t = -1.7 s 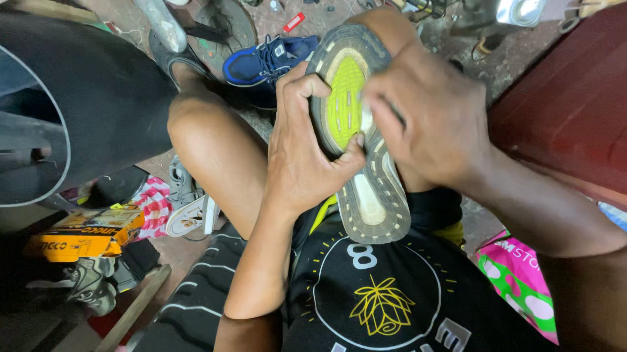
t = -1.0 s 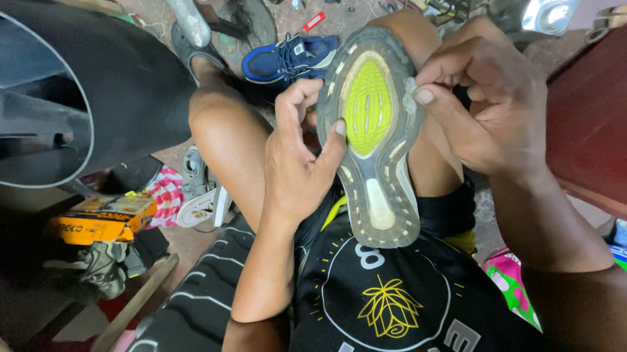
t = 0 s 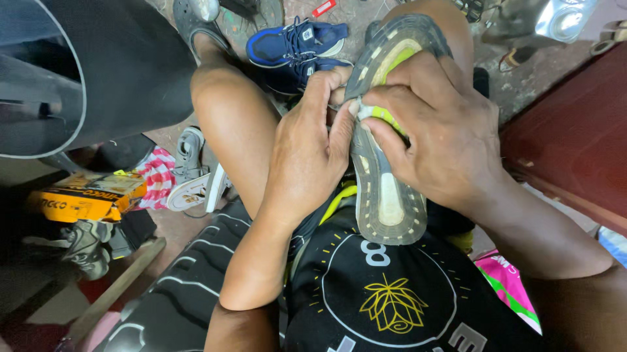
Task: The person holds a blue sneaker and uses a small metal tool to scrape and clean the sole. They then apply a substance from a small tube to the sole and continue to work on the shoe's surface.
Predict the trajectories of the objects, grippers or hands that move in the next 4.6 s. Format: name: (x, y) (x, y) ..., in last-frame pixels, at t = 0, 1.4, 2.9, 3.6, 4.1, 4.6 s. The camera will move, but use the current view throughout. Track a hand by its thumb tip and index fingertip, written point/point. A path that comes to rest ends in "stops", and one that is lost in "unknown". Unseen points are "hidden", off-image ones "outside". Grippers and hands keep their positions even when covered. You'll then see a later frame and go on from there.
blue sneaker with lime-green sole insert: (384, 137) (366, 127) (482, 52) (483, 62) (478, 38) (461, 31)
left hand: (353, 104)/(345, 74) (337, 106)/(337, 76) outside (366, 48)/(350, 15) (429, 44)/outside (430, 27)/outside
right hand: (368, 127)/(369, 101) (369, 134)/(373, 115) (503, 140)/(486, 130) (500, 81)/(496, 83) (499, 71)/(493, 69) outside

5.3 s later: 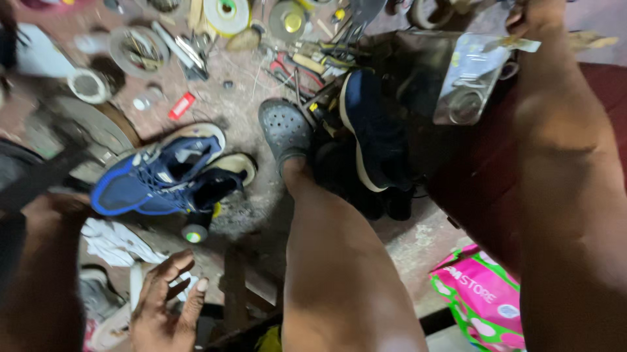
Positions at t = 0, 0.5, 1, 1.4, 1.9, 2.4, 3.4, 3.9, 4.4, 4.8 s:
blue sneaker with cream sole insert: hidden (553, 1) (533, 59) (399, 306) outside outside outside outside outside outside
left hand: (203, 281)/(187, 256) (217, 302)/(198, 274) outside/(234, 341) outside outside outside outside outside outside outside
right hand: outside outside (597, 85)/(570, 54) outside/(491, 339) outside outside outside outside outside outside

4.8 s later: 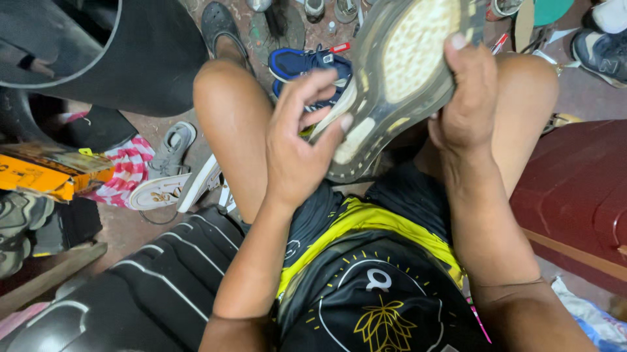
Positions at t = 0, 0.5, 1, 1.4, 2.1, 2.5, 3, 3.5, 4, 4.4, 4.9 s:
blue sneaker with cream sole insert: (397, 83) (405, 83) (401, 88) (399, 91) (398, 71) (405, 71) (410, 80) (397, 80) (385, 96) (378, 93) (368, 105)
left hand: (344, 125)/(329, 80) (347, 137)/(335, 113) (364, 177)/(332, 115) (366, 169)/(325, 124) (330, 145)/(298, 103) (315, 143)/(291, 108) (306, 142)/(289, 115) (372, 87)/(355, 60) (367, 94)/(361, 76) (355, 88)/(336, 77) (351, 85)/(331, 89)
right hand: (460, 40)/(445, 48) (483, 23)/(461, 38) (485, 25)/(456, 55) (473, 26)/(447, 62) (473, 30)/(453, 58) (498, 42)/(454, 30) (496, 64)/(467, 32) (425, 92)/(411, 65) (432, 86)/(401, 64) (401, 102)/(388, 72) (382, 102)/(378, 83)

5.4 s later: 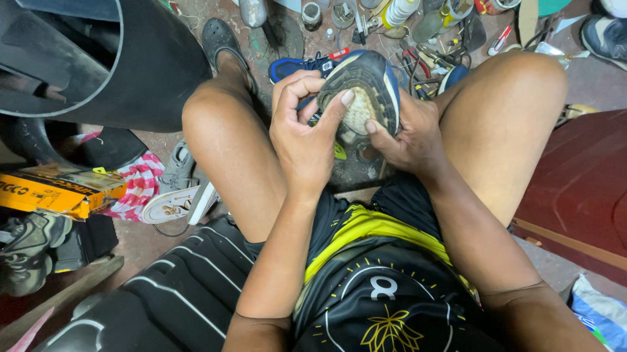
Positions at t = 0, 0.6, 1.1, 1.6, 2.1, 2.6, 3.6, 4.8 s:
blue sneaker with cream sole insert: (359, 103) (378, 100) (370, 114) (372, 117) (382, 109) (382, 93) (368, 101) (351, 103)
left hand: (348, 94)/(327, 88) (361, 95)/(347, 85) (346, 101)/(328, 71) (339, 104)/(327, 72) (342, 108)/(336, 84) (374, 114)/(347, 79) (375, 127)/(350, 102) (340, 96)/(309, 60)
right hand: (367, 120)/(371, 89) (401, 112)/(387, 88) (398, 99)/(383, 76) (395, 93)/(376, 84) (429, 69)/(405, 66) (432, 63)/(399, 65) (400, 91)/(389, 95) (437, 99)/(421, 82)

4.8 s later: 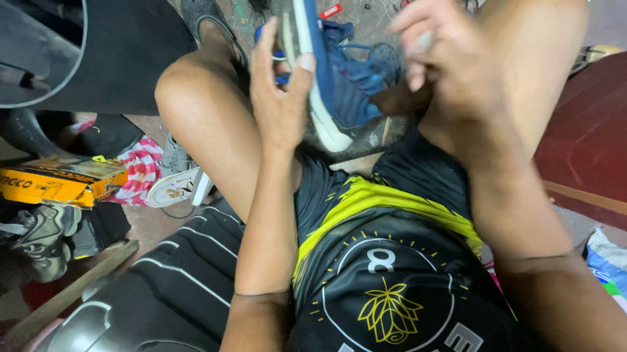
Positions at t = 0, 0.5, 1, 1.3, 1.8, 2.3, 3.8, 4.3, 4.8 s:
blue sneaker with cream sole insert: (328, 68) (363, 39) (369, 95) (365, 92) (355, 122) stops
small grey cleaning wad: (423, 42) (428, 42) (430, 43) (430, 43) (405, 33) (394, 38) (407, 17) (402, 22) (399, 22)
small translucent squeeze bottle: outside outside outside outside hidden hidden (391, 23) stops
left hand: (311, 62)/(272, 24) (387, 63)/(337, 13) (402, 85)/(362, 62) (390, 80)/(353, 64) (402, 29)/(401, 22) (395, 37)/(389, 28) (402, 17)/(395, 11) (405, 16)/(398, 11) (404, 19)/(401, 13)
right hand: (422, 53)/(402, 34) outside (502, 37)/(498, 38) (437, 40)/(434, 43) (405, 34)/(404, 34) (397, 41)/(392, 40) (410, 20)/(406, 12) (402, 26)/(399, 16) (403, 24)/(396, 21)

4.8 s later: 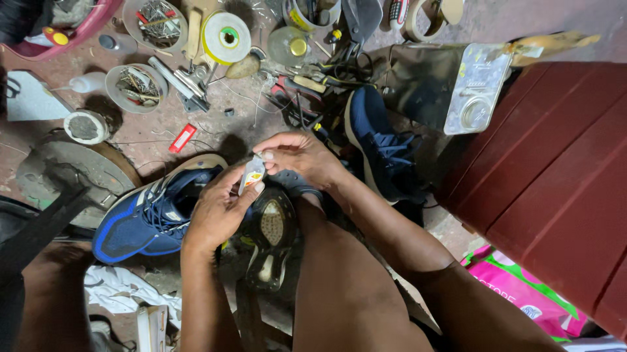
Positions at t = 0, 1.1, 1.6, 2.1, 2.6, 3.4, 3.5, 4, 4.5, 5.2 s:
blue sneaker with cream sole insert: (269, 240) (269, 240) (269, 240) (269, 240) (269, 240) (269, 240) (269, 240) (269, 240) (273, 217) outside
small grey cleaning wad: (261, 154) (276, 154) (275, 155) (272, 153) (271, 156) (264, 160) (268, 161) (274, 161) (337, 169) outside
small translucent squeeze bottle: (252, 175) (255, 175) (257, 171) (256, 172) (255, 173) (151, 159) (151, 158) (141, 155) stops
left hand: (263, 183)/(256, 157) (265, 171)/(256, 168) (267, 167)/(257, 162) (267, 167)/(256, 166) (266, 167)/(252, 163) (165, 162)/(145, 154) (163, 156)/(142, 148) (158, 198)/(157, 205) (300, 228)/(237, 218) outside
right hand: (267, 157)/(257, 151) (279, 155)/(269, 152) (281, 153)/(270, 151) (278, 154)/(269, 150) (276, 156)/(268, 152) (269, 160)/(262, 157) (272, 160)/(265, 157) (278, 161)/(271, 156) (342, 166)/(334, 158) outside

